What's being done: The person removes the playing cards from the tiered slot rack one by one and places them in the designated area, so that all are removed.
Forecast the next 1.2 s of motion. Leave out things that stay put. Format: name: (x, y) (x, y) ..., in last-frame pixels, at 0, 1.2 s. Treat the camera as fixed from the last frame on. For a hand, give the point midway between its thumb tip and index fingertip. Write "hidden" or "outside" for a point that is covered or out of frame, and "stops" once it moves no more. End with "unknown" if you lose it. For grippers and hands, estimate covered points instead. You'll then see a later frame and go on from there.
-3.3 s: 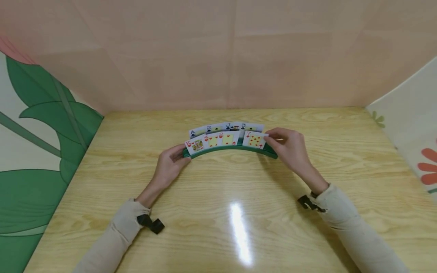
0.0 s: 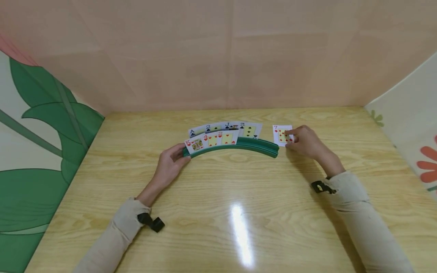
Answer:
right hand: (294, 139) (290, 124)

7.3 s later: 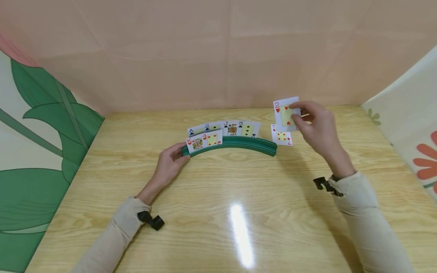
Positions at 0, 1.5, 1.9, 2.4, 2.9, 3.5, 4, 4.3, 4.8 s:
two of hearts playing card: (287, 114) (302, 123) (302, 128) (301, 135) stops
right hand: (301, 111) (314, 120) (313, 125) (312, 134) (311, 135) (310, 136) (311, 135) (309, 133) (304, 125)

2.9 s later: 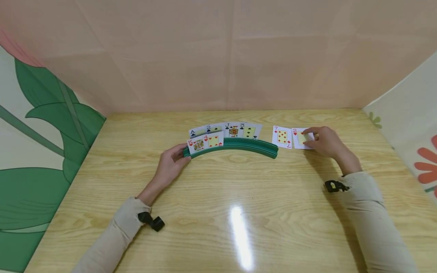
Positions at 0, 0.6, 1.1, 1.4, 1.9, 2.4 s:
right hand: (313, 138) (311, 138) (312, 138) (310, 135) (305, 128) (293, 122)

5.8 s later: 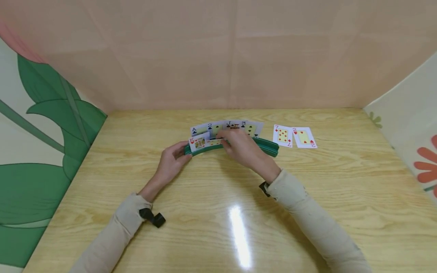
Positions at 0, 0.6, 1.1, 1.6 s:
right hand: (226, 141) (227, 141) (229, 138) (233, 131)

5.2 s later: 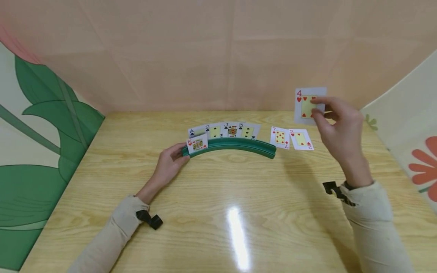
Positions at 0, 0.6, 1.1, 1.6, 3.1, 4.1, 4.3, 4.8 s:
four of hearts playing card: (310, 105) (318, 111) (321, 116) (320, 125) (321, 139) stops
right hand: (323, 106) (329, 108) (332, 113) (332, 121) (329, 139) (328, 139) (328, 139) (333, 133)

